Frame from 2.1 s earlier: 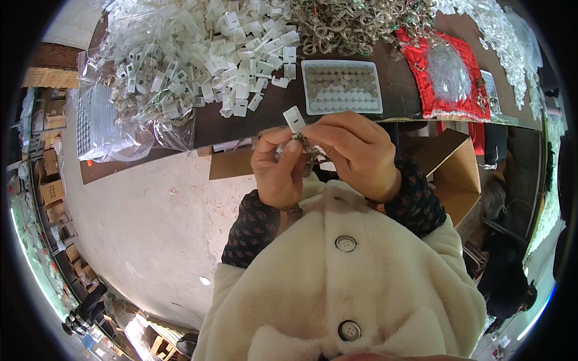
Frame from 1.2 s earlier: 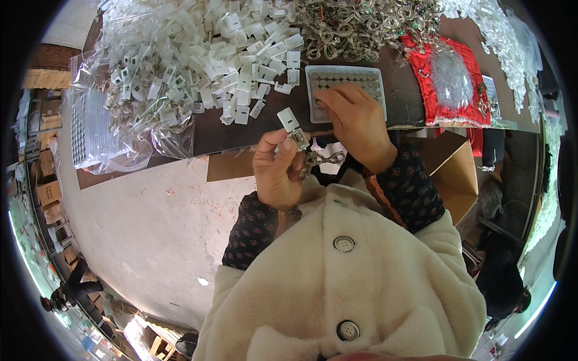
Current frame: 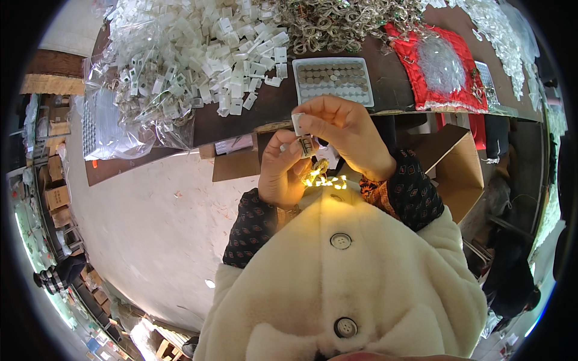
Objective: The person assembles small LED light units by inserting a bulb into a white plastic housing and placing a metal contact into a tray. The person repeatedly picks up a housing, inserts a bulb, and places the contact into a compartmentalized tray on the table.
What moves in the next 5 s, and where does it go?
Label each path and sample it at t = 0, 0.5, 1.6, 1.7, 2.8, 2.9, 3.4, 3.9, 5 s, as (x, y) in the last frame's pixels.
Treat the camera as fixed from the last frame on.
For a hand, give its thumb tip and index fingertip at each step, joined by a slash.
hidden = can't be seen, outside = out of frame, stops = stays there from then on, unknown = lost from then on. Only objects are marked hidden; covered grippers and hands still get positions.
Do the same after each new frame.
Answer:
white hinged plastic housing: (303, 135) (298, 147) (323, 137) (323, 137) (321, 143) (323, 146) (313, 140) (297, 139) hidden
coiled LED wire string: (322, 178) (319, 180) (337, 170) (337, 171) (331, 167) (330, 167) (325, 166) (306, 162) hidden
coiled LED wire string: hidden hidden hidden hidden hidden hidden hidden (426, 57) (330, 127)
left hand: (293, 147)/(291, 141) (280, 145)/(293, 144) (312, 135)/(317, 131) (312, 135)/(318, 132) (314, 145)/(313, 136) (310, 144)/(310, 138) (295, 130)/(313, 125) (292, 128)/(284, 121) (326, 130)/(327, 117)
right hand: (307, 124)/(296, 118) (314, 156)/(306, 149) (426, 90)/(427, 85) (431, 84)/(432, 79) (340, 150)/(332, 141) (346, 143)/(339, 136) (399, 59)/(404, 49) (420, 56)/(420, 51) (345, 136)/(339, 120)

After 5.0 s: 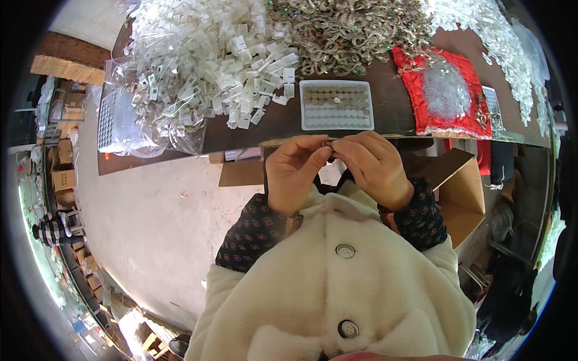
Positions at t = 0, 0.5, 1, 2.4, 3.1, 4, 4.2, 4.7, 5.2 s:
white hinged plastic housing: hidden hidden (305, 131) (291, 144) (292, 141) (307, 134) (309, 134) (316, 129) (317, 131)
coiled LED wire string: (329, 147) (328, 147) (318, 138) (339, 174) (337, 174) (328, 173) (328, 173) (332, 171) (328, 174)
left hand: (324, 150)/(326, 138) (283, 104)/(275, 90) (306, 156)/(304, 137) (301, 164)/(287, 151) (291, 161)/(284, 152) (300, 150)/(298, 137) (301, 149)/(299, 137) (309, 147)/(306, 133) (310, 150)/(310, 135)
right hand: (342, 157)/(337, 141) (338, 148)/(338, 139) (328, 142)/(323, 132) (318, 169)/(310, 150) (309, 172)/(305, 153) (368, 107)/(364, 99) (369, 107)/(364, 99) (355, 126)/(350, 118) (336, 152)/(328, 137)

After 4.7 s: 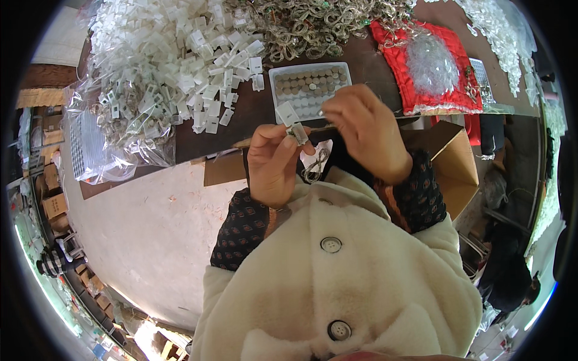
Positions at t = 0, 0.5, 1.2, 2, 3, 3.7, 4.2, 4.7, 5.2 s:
white hinged plastic housing: (293, 122) (294, 125) (291, 125) (285, 127) (291, 150) (316, 144) (321, 148) (316, 153) (316, 157)
coiled LED wire string: (315, 166) (311, 171) (309, 174) (304, 176) (311, 194) (327, 182) (331, 179) (315, 188) (314, 188)
left hand: (287, 142)/(281, 128) (288, 147)/(286, 131) (280, 141)/(281, 129) (279, 145)/(277, 135) (273, 147)/(304, 139) (298, 143)/(310, 143) (305, 147)/(309, 144) (302, 151)/(311, 143) (306, 159)/(304, 146)
right hand: (336, 114)/(329, 106) (317, 146)/(306, 132) (315, 132)/(304, 120) (308, 153)/(289, 129) (304, 159)/(304, 154) (421, 93)/(423, 88) (409, 91)/(402, 78) (335, 153)/(319, 140) (330, 157)/(330, 154)

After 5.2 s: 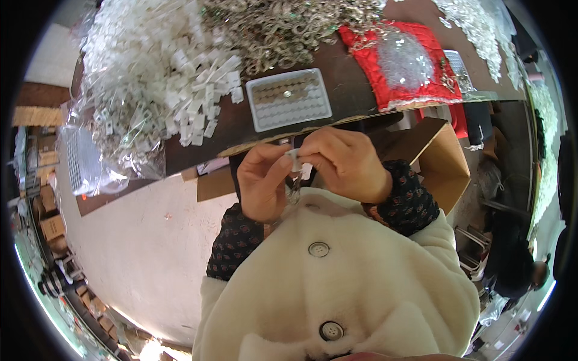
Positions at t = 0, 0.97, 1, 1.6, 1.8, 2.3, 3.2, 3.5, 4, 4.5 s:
white hinged plastic housing: hidden hidden hidden hidden hidden hidden (271, 127) (274, 133) (259, 146) (254, 146)
coiled LED wire string: hidden (386, 11) (386, 11) (286, 147) (281, 148) (289, 144) (292, 133) (292, 140) (318, 157) (311, 160)
left hand: (285, 162)/(282, 150) (276, 148)/(289, 144) (277, 149)/(289, 145) (277, 146)/(283, 142) (269, 145)/(274, 143) (242, 97)/(229, 99) (284, 146)/(274, 133) (281, 159)/(278, 137) (271, 160)/(260, 138) (267, 165)/(250, 153)
right hand: (307, 157)/(306, 155) (386, 16)/(380, 8) (389, 14)/(384, 4) (298, 150)/(289, 136) (298, 150)/(285, 139) (300, 146)/(297, 135) (302, 133)/(296, 125) (298, 140)/(292, 132) (290, 155)/(286, 145) (283, 168)/(275, 152)

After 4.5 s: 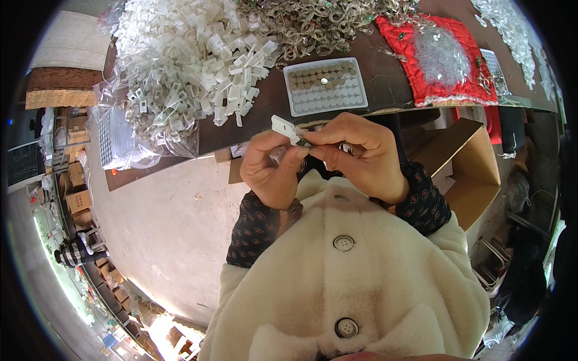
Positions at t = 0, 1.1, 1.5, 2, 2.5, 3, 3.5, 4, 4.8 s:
white hinged plastic housing: (288, 130) (284, 128) (280, 131) (284, 134) (280, 128) (288, 121) (293, 119) (299, 116) (300, 113)
coiled LED wire string: (344, 148) (334, 150) (330, 148) (330, 147) (322, 142) (318, 158) (315, 146) stops
left hand: (300, 149)/(284, 137) (290, 144)/(276, 136) (287, 147)/(272, 141) (290, 151)/(272, 146) (275, 141)/(279, 137) (285, 139)/(284, 129) (285, 133)/(287, 125) (294, 135)/(291, 123) (293, 128)/(298, 119)
right hand: (316, 154)/(309, 137) (312, 146)/(313, 128) (307, 149)/(311, 130) (312, 148)/(314, 132) (302, 149)/(311, 129) (313, 157)/(304, 135) (344, 83)/(340, 74) (320, 122)/(317, 114) (324, 122)/(307, 113)

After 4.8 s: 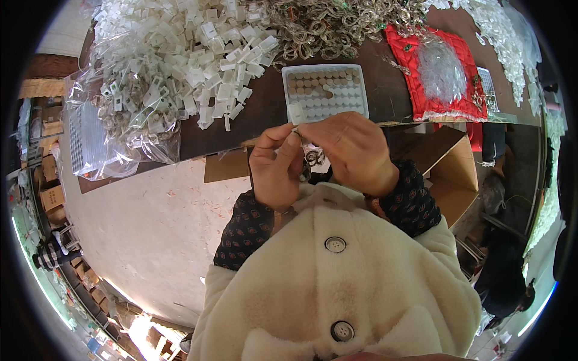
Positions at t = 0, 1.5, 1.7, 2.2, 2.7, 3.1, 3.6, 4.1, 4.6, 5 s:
white hinged plastic housing: (297, 120) (309, 153) (303, 156) (299, 150) (306, 145) (318, 148) (322, 160) (320, 162) (309, 174) (296, 173)
coiled LED wire string: (313, 158) (322, 186) (319, 190) (314, 183) (319, 177) (327, 180) (334, 189) (329, 188) (324, 188) (320, 188)
coiled LED wire string: (399, 67) (399, 67) (399, 67) (399, 67) (399, 67) (399, 67) (399, 67) (399, 67) (404, 64) (376, 146)
left hand: (289, 136)/(294, 126) (289, 157)/(303, 143) (284, 148)/(302, 132) (273, 152)/(300, 145) (291, 146)/(294, 140) (300, 154)/(314, 142) (308, 164)/(307, 151) (313, 164)/(311, 151) (308, 151)/(312, 156) (312, 160)/(315, 127)
right hand: (325, 133)/(310, 123) (313, 153)/(310, 138) (316, 164)/(311, 158) (319, 169)/(313, 153) (439, 108)/(442, 103) (437, 101)/(438, 93) (331, 158)/(329, 149) (337, 159)/(331, 152) (404, 76)/(406, 64) (386, 151)/(369, 138)

